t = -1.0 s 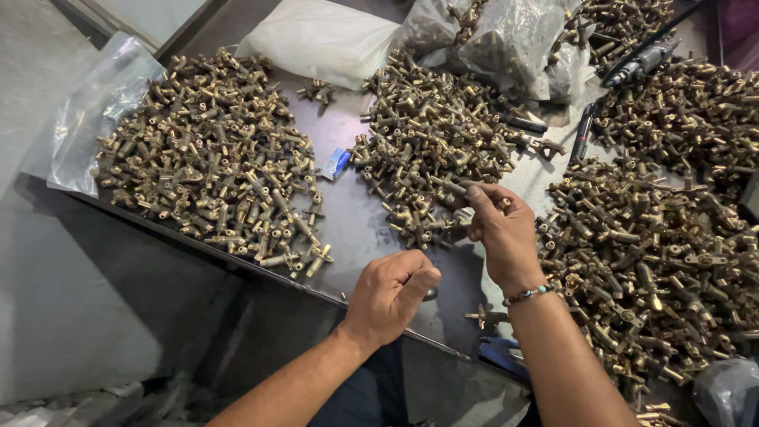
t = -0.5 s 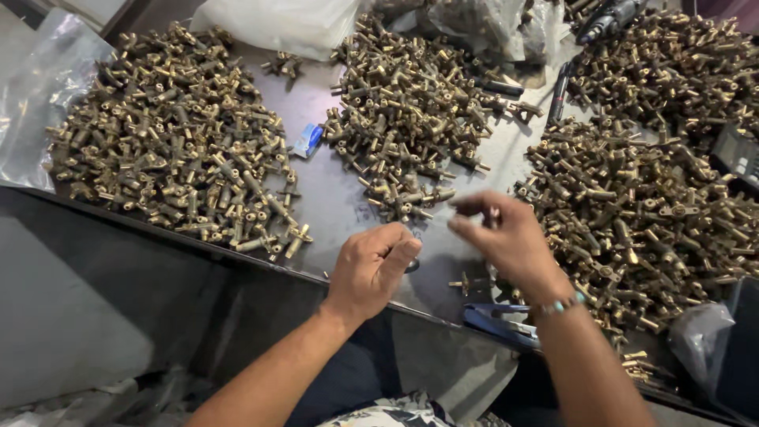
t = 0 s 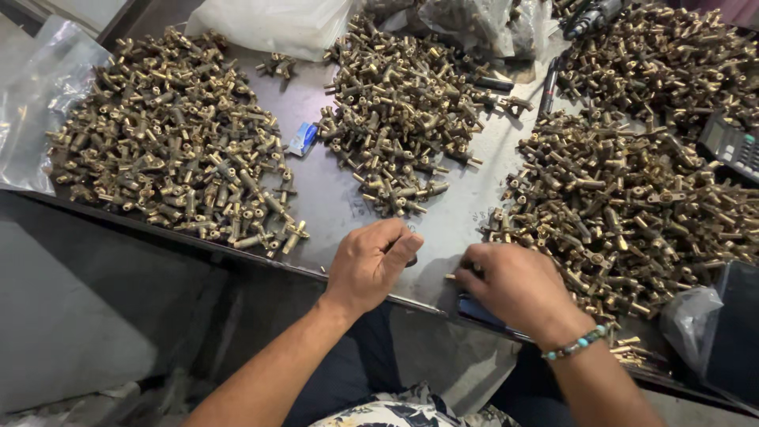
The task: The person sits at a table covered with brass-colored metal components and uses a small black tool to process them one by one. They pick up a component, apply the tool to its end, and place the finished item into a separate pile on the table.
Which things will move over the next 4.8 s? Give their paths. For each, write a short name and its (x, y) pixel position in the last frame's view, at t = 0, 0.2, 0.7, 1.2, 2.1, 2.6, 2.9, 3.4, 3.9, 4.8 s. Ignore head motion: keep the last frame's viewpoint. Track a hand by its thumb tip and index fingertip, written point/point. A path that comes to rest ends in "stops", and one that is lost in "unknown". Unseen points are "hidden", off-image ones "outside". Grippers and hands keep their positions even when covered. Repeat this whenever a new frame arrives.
small black tool: (410, 260) (407, 261) (384, 238) (391, 241) (395, 243) (392, 241) (395, 243) (400, 252) (401, 257) (398, 245)
brass valve component: (472, 270) (436, 289) (427, 296) stops
brass valve component: hidden hidden hidden hidden hidden (440, 135) (443, 170) (438, 228) (446, 243) (448, 257)
left hand: (419, 238)/(402, 252) (417, 240)/(401, 251) (374, 212)/(390, 234) (385, 214)/(392, 239) (412, 228)/(396, 244) (417, 231)/(398, 243) (414, 231)/(397, 245) (412, 235)/(400, 246) (406, 236)/(394, 251) (417, 234)/(401, 246)
right hand: (460, 278)/(468, 273) (422, 298)/(435, 291) (444, 228)/(450, 206) (440, 197)/(447, 190) (433, 128)/(430, 98) (424, 139)/(441, 134) (435, 174)/(439, 166) (434, 235)/(438, 223) (448, 248)/(441, 236) (461, 140)/(466, 129)

